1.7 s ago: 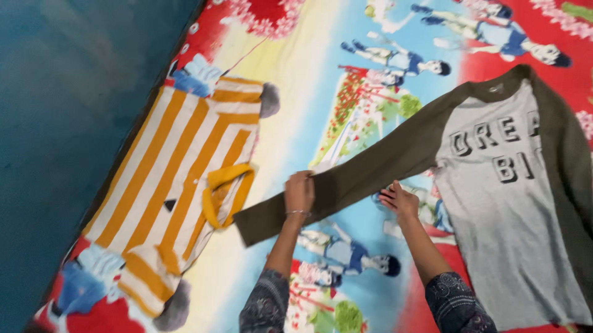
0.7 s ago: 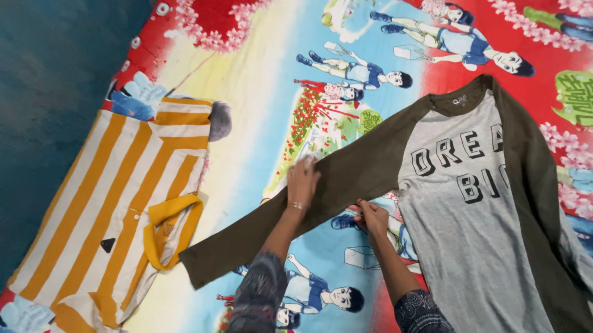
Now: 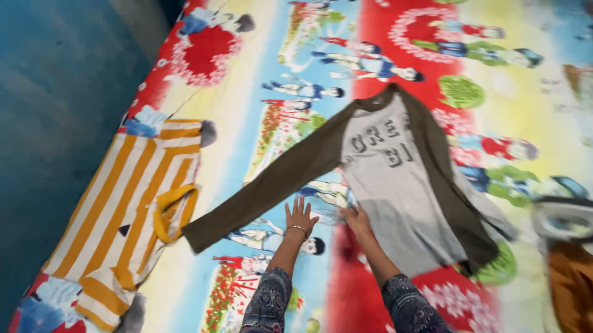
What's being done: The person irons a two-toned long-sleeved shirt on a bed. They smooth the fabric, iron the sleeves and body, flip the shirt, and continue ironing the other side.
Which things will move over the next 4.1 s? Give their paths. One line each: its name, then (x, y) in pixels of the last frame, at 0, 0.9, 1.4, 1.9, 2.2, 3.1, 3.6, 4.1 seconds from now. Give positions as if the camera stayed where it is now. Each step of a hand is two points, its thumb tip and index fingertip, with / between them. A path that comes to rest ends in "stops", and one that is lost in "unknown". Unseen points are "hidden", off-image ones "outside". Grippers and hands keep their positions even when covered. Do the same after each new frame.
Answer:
white corded electric iron: (565, 220) (561, 223) (556, 226) (455, 231) (355, 231) (323, 159) (325, 135) (324, 138)
left hand: (320, 216)/(311, 200) (498, 252)/(488, 227) (497, 255)/(490, 231) (455, 232)/(445, 228) (359, 217)/(357, 219) (297, 154)/(296, 146) (309, 138)/(304, 140) (309, 137)/(306, 139)
right hand: (342, 206)/(346, 204) (539, 233)/(570, 230) (541, 217)/(545, 223) (460, 221)/(444, 218) (366, 218)/(355, 212) (330, 148)/(326, 151) (333, 121)/(330, 124) (333, 126)/(330, 129)

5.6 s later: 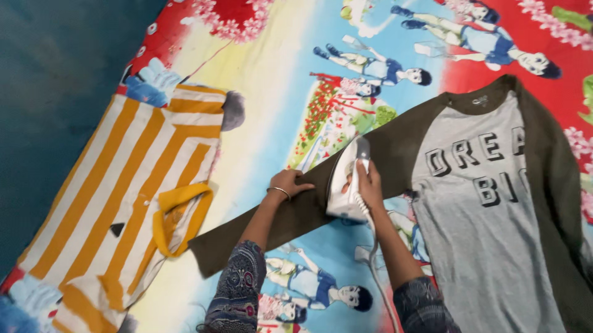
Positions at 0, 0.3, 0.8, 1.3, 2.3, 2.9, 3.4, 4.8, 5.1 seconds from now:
white corded electric iron: (350, 181) (334, 190) (302, 207) (281, 221) (196, 272) (167, 298) (173, 316) (332, 198) (342, 188)
left hand: (310, 183)/(300, 178) (290, 192)/(279, 188) (250, 227)/(239, 218) (198, 243)/(189, 239) (196, 261)/(184, 253) (178, 247)/(180, 247) (177, 248)/(182, 250) (298, 202)/(295, 181) (298, 203)/(294, 182)
right hand: (358, 162)/(353, 161) (341, 168)/(335, 169) (312, 184)/(307, 184) (295, 196)/(290, 192) (211, 242)/(210, 238) (182, 269)/(181, 264) (180, 289)/(183, 287) (346, 172)/(342, 179) (358, 162)/(357, 165)

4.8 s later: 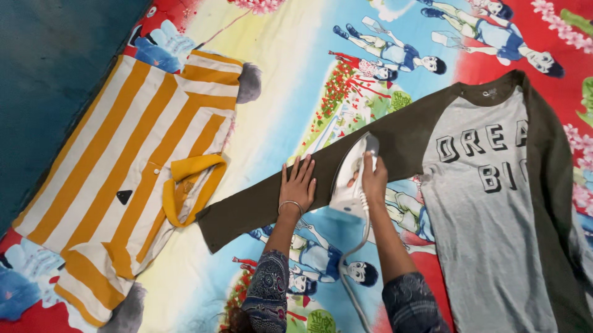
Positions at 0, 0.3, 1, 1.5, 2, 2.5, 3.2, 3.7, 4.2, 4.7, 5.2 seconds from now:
white corded electric iron: (355, 176) (360, 168) (381, 149) (382, 171) (383, 238) (488, 285) outside outside outside stops
left hand: (314, 180)/(312, 160) (313, 181)/(311, 161) (314, 179)/(312, 159) (316, 181)/(314, 161) (313, 206)/(310, 179) (384, 254)/(381, 226) (501, 300)/(507, 274) (467, 323)/(464, 311) outside (371, 250)/(371, 241) (379, 204)/(385, 197)
right hand: (367, 153)/(360, 160) (377, 145)/(373, 149) (400, 123)/(392, 128) (404, 146)/(394, 152) (404, 207)/(393, 209) (501, 316)/(505, 300) outside outside (526, 331)/(530, 322) (418, 278)/(425, 259) (401, 250)/(419, 235)

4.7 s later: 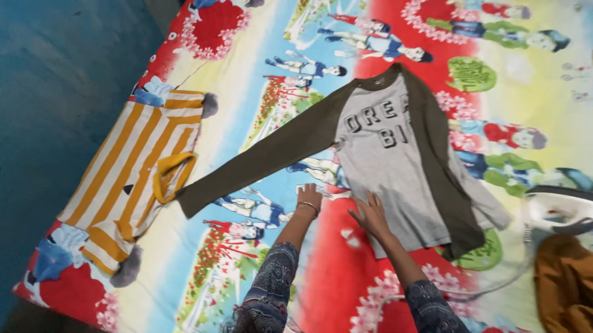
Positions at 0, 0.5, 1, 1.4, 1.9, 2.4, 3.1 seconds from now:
grey and olive long-sleeved shirt: (393, 154) (393, 154) (382, 139) (371, 141) (321, 156) (284, 170) (281, 182)
left hand: (317, 203)/(318, 198) (323, 171)/(328, 166) (322, 147)/(327, 139) (306, 153)/(307, 139) (246, 176)/(247, 161) (203, 193)/(201, 177) (303, 242)/(307, 231)
right hand: (349, 211)/(353, 195) (341, 199)/(353, 184) (339, 199)/(346, 184) (327, 206)/(335, 193) (279, 234)/(288, 218) (229, 249)/(238, 234) (344, 230)/(348, 223)

